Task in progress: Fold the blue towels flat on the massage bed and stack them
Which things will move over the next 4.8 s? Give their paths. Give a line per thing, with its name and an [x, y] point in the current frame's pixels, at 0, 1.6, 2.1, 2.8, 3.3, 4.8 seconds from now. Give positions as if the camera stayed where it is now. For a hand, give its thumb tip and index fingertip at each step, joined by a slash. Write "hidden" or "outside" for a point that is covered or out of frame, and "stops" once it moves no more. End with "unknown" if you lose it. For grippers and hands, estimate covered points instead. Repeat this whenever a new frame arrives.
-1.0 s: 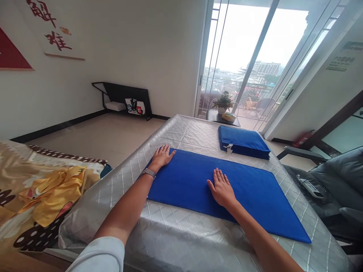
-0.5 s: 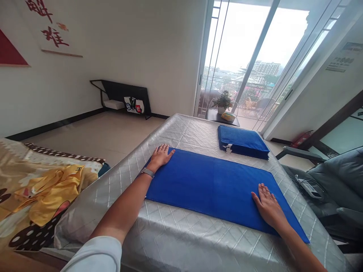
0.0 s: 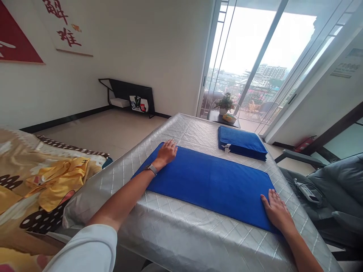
right hand: [263, 197]/[270, 191] [209, 194]/[216, 181] [275, 220]/[281, 210] [207, 184]/[215, 175] [263, 198]/[271, 192] [265, 198]/[272, 192]

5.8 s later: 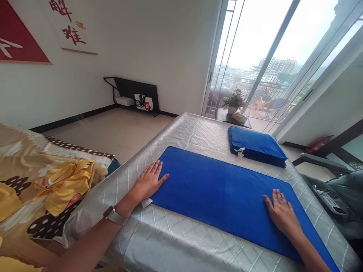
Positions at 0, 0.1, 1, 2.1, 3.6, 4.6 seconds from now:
left hand: [167, 176]/[162, 163] [167, 176]/[161, 163] [166, 174]/[160, 162] [178, 152]/[172, 145] stops
right hand: [266, 198]/[274, 191] [277, 201]/[286, 195] [279, 202]/[287, 197] [280, 203]/[288, 198] [282, 186]/[285, 181] [280, 186]/[286, 183]

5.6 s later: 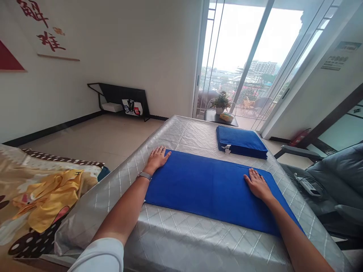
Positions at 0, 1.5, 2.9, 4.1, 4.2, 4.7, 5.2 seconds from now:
left hand: [170, 152]/[165, 147] [170, 152]/[165, 147] [170, 152]/[165, 147] [168, 152]/[164, 147] [168, 152]/[164, 148] [192, 156]/[187, 150] [208, 166]/[202, 157]
right hand: [246, 176]/[250, 170] [273, 197]/[275, 187] [251, 197]/[255, 187] [250, 172]/[254, 167] [255, 173]/[260, 169] stops

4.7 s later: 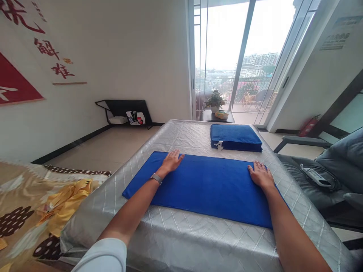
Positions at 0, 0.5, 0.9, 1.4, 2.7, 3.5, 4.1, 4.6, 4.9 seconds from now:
left hand: [183, 156]/[180, 151] [198, 164]/[195, 156] [163, 157]/[159, 152] [189, 158]/[185, 153] [196, 167]/[195, 159] [154, 163]/[149, 158] [197, 186]/[193, 172] [150, 178]/[143, 170] [199, 194]/[199, 177]

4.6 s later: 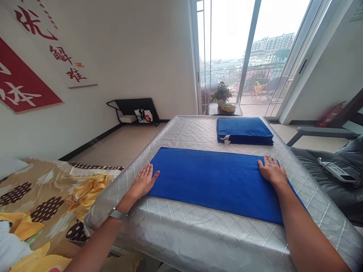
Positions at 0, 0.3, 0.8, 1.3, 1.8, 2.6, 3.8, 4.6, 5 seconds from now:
left hand: [158, 172]/[152, 165] [206, 188]/[205, 171] [161, 176]/[154, 166] [154, 177]/[146, 168] stops
right hand: [260, 160]/[266, 155] [260, 160]/[266, 155] [260, 160]/[265, 155] [254, 159]/[258, 153] [206, 189]/[216, 174] [222, 182]/[229, 169] [274, 191]/[281, 180] [274, 192]/[281, 181] [253, 174]/[255, 166]

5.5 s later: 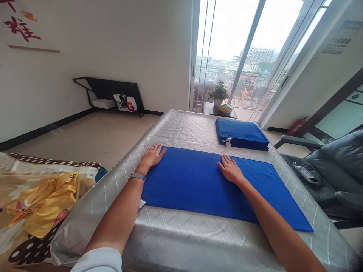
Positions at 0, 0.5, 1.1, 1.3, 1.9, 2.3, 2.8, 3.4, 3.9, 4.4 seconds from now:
left hand: [165, 150]/[161, 145] [165, 150]/[160, 145] [165, 150]/[161, 145] [165, 151]/[161, 145] [164, 151]/[161, 145] [162, 150]/[159, 145] [163, 150]/[159, 145] [165, 151]/[160, 146] [232, 169]/[230, 160] unknown
right hand: [218, 162]/[222, 156] [264, 168]/[266, 164] [228, 162]/[227, 154] [214, 161]/[216, 154] [265, 168]/[268, 163] [268, 168]/[267, 163] [268, 168]/[268, 163] [272, 166]/[268, 162] stops

